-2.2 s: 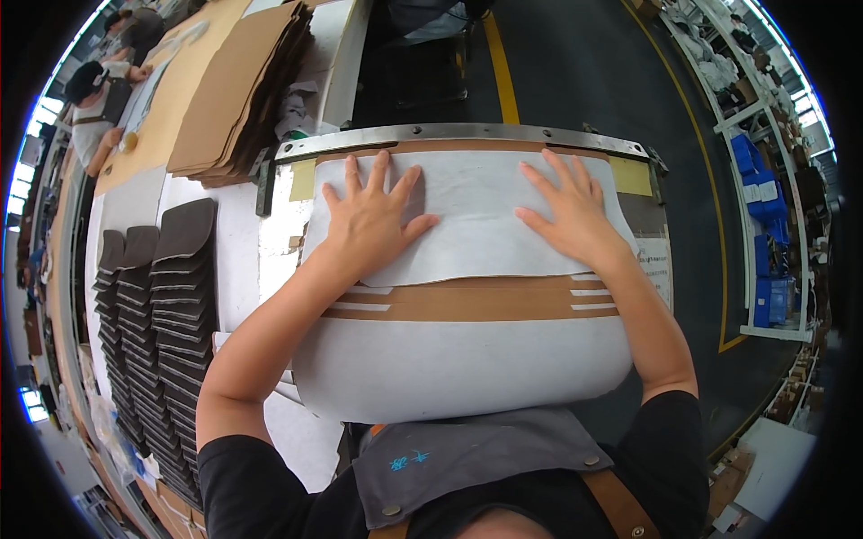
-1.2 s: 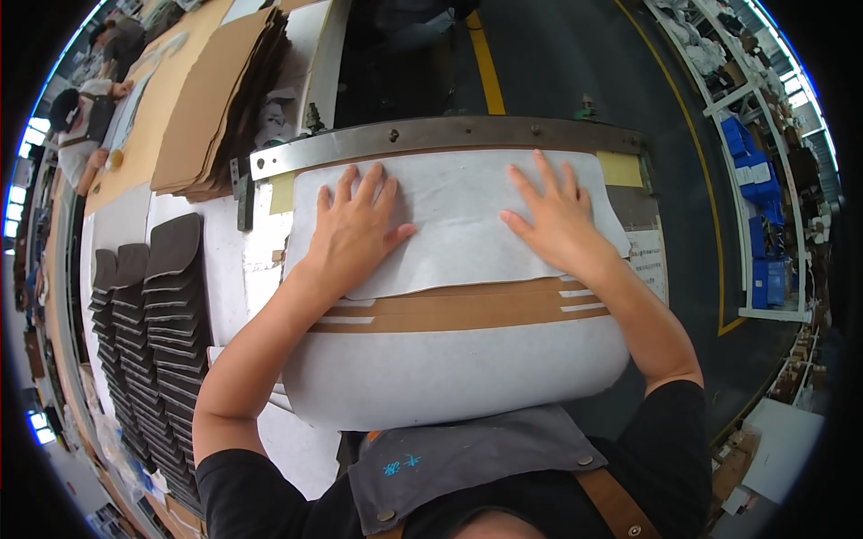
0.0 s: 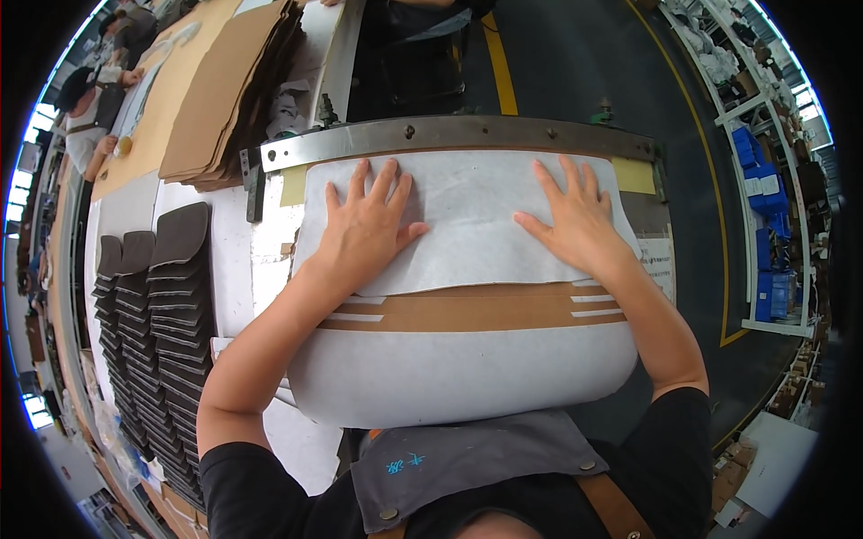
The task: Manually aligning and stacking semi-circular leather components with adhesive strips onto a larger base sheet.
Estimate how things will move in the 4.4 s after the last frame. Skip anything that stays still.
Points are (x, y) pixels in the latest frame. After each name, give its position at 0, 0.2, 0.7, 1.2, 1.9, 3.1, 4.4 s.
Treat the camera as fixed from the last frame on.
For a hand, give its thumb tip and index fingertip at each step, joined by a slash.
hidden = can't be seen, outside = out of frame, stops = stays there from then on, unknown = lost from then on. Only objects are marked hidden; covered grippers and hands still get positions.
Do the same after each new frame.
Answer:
white-backed brown leather panel: (467, 221) (467, 221) (467, 219) (462, 216) (471, 188) (308, 433) (309, 445)
white-backed brown leather panel: (461, 372) (461, 372) (461, 372) (461, 372) (461, 372) (461, 372) (430, 354)
left hand: (420, 227)/(404, 177) (419, 228)/(403, 180) (414, 224)/(401, 179) (350, 215)/(325, 160) (331, 184)/(313, 152) (259, 480)/(257, 476) (332, 316)/(313, 285)
right hand: (520, 218)/(541, 167) (521, 221)/(543, 169) (522, 221)/(535, 168) (573, 204)/(598, 163) (607, 178)/(622, 153) (296, 340)/(288, 328) (433, 306)/(415, 276)

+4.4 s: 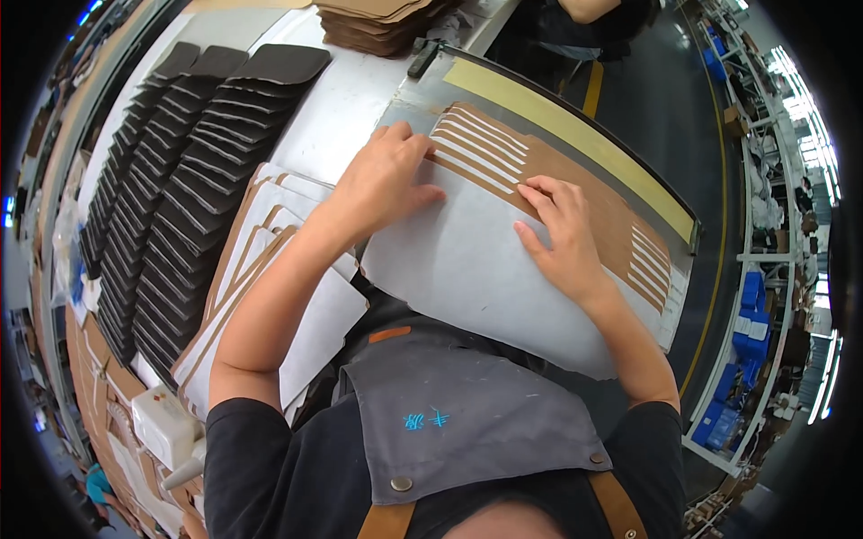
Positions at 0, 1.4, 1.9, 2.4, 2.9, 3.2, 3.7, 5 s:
white-backed brown leather panel: (492, 269) (551, 187) (555, 185) (555, 187) (555, 189) (554, 190) (551, 190) (546, 193)
left hand: (428, 191)/(428, 155) (524, 146)/(537, 116) (542, 166)/(543, 131) unknown
right hand: (521, 226)/(524, 192) (609, 187)/(613, 160) (593, 199)/(601, 171) unknown

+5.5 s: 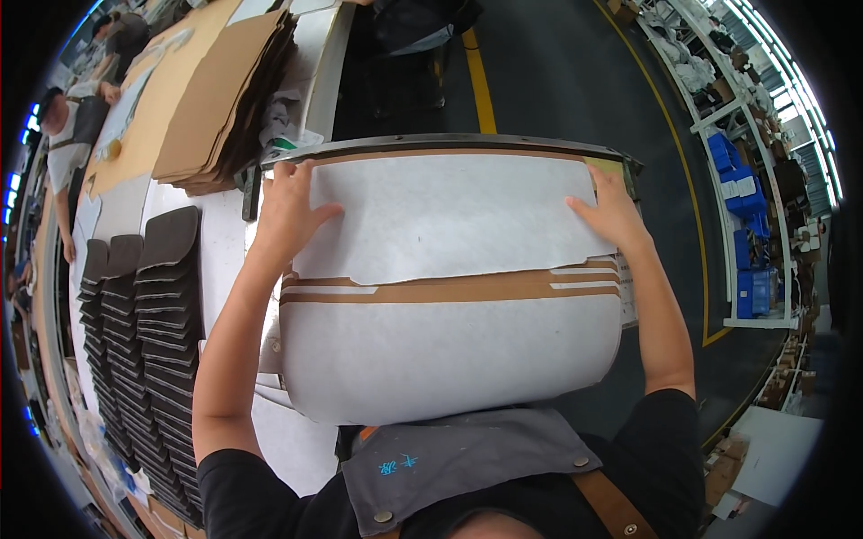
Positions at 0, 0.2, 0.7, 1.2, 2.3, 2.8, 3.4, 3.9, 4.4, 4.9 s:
white-backed brown leather panel: (453, 216) (454, 212) (446, 167) (381, 280) (310, 450) (298, 454) stops
white-backed brown leather panel: (450, 356) (450, 356) (450, 356) (450, 356) (450, 356) (450, 356) (420, 335) (433, 318) (453, 219) (449, 215)
left hand: (327, 205)/(308, 162) (324, 185)/(307, 168) (228, 207)/(229, 187) (183, 330)/(186, 316) (278, 528)/(278, 530) (309, 340)/(290, 313) (334, 298)/(318, 271) (289, 273)/(285, 264) (352, 178)/(349, 141) (426, 213)/(411, 172)
right hand: (569, 202)/(592, 169) (583, 189)/(600, 170) (666, 167)/(661, 170) (633, 208)/(628, 215) (273, 385)/(272, 377) (441, 298)/(423, 257) (426, 314)/(413, 270) (581, 280)/(592, 269) (531, 155)/(532, 146) (501, 199)/(498, 166)

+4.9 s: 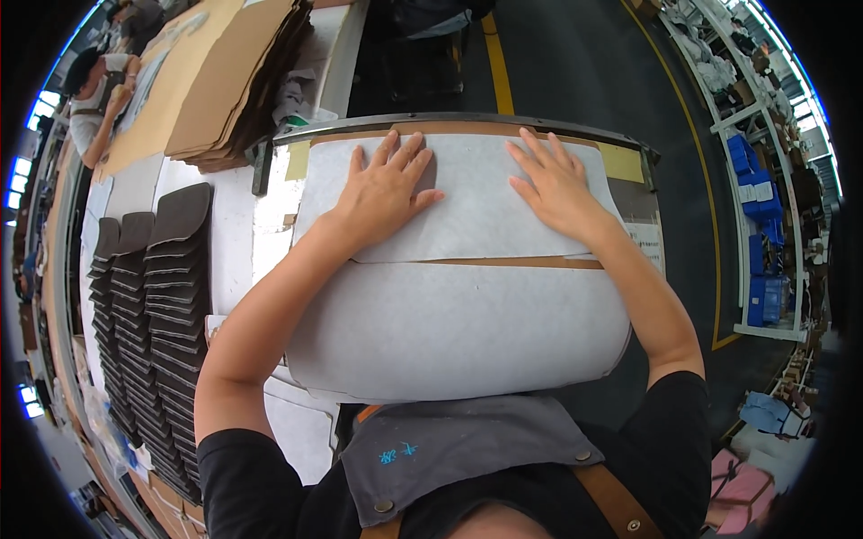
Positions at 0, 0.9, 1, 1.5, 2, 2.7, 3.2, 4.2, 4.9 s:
white-backed brown leather panel: (461, 197) (464, 200) (463, 200) (459, 201) (463, 202) (464, 201) (465, 193) (291, 435) (298, 426)
white-backed brown leather panel: (458, 330) (458, 330) (458, 330) (458, 330) (458, 330) (458, 330) (458, 330) (458, 330) (415, 317)
left hand: (438, 194)/(423, 152) (422, 192)/(403, 150) (416, 194)/(403, 149) (417, 197)/(401, 152) (414, 197)/(399, 152) (411, 197)/(396, 153) (330, 165)/(304, 139) (229, 471)/(213, 470) (330, 258)/(320, 235)

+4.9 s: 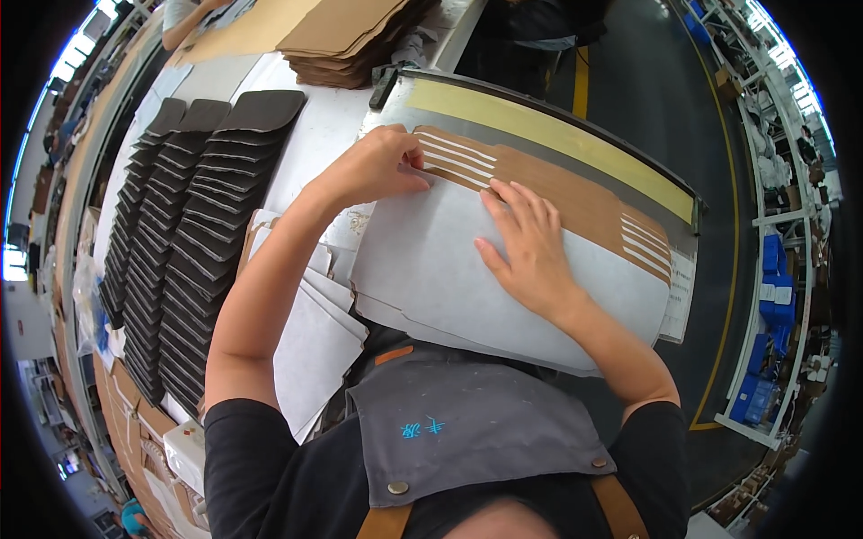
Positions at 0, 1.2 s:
white-backed brown leather panel: (479, 267) (541, 193)
left hand: (419, 187)/(416, 164) (523, 177)/(524, 142)
right hand: (482, 243)/(490, 196) (584, 191)/(586, 168)

